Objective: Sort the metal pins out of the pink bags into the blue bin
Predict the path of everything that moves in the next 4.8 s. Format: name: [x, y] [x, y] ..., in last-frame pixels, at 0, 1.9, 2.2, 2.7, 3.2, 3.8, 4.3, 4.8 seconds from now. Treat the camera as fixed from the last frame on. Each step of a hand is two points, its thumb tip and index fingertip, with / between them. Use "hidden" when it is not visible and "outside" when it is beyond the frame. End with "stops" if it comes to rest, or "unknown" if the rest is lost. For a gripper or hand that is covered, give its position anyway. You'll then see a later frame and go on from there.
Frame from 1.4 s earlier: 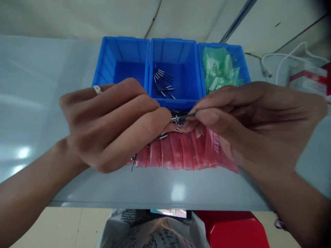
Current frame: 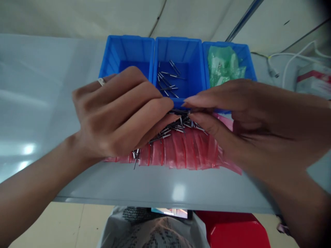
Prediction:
left hand: [160, 117]/[165, 106] [164, 126]/[168, 112] [158, 120]/[171, 113] [155, 127]/[159, 119] unknown
right hand: [196, 113]/[181, 112] [195, 117]/[187, 124] [195, 114]/[201, 100] [194, 112]/[204, 101] [179, 127]/[168, 125] [174, 129]/[168, 132] [169, 131]/[172, 138] [180, 123]/[173, 128]

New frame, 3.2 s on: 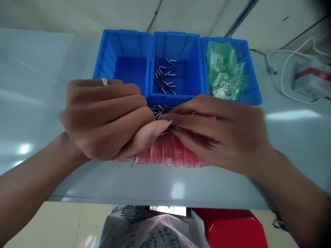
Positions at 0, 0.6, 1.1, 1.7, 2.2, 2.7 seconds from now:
thin metal pin with silver end: hidden hidden hidden hidden [182, 101] [176, 109]
right hand: [177, 124]/[166, 122] [172, 126]/[167, 130] [168, 129]/[171, 135] [178, 120]/[171, 125] [203, 99]/[197, 101] [192, 105]/[187, 106]

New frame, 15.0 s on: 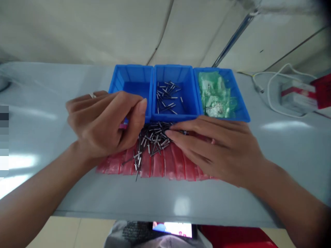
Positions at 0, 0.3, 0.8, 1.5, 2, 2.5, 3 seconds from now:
thin metal pin with silver end: hidden hidden hidden [176, 123] [179, 109] hidden hidden
left hand: [136, 106]/[138, 109] [156, 120]/[160, 104] [157, 125]/[159, 110] [159, 130]/[162, 119] [149, 123]/[152, 106] [144, 123]/[159, 108] [161, 139]/[166, 116]
right hand: [185, 134]/[172, 133] [179, 136]/[169, 135] [178, 136]/[174, 139] [189, 125]/[193, 117] [208, 108]/[207, 91] [176, 136]/[168, 136] [185, 132]/[182, 121]

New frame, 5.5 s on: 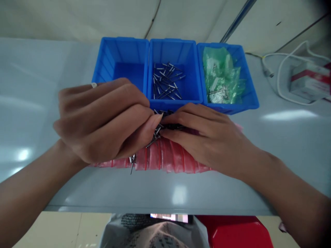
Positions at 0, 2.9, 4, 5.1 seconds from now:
left hand: [150, 117]/[144, 122] [151, 122]/[137, 113] [159, 119]/[158, 122] [141, 105]/[143, 102]
right hand: [172, 134]/[163, 135] [183, 122]/[169, 126] [195, 113]/[194, 101] [176, 128]/[164, 125]

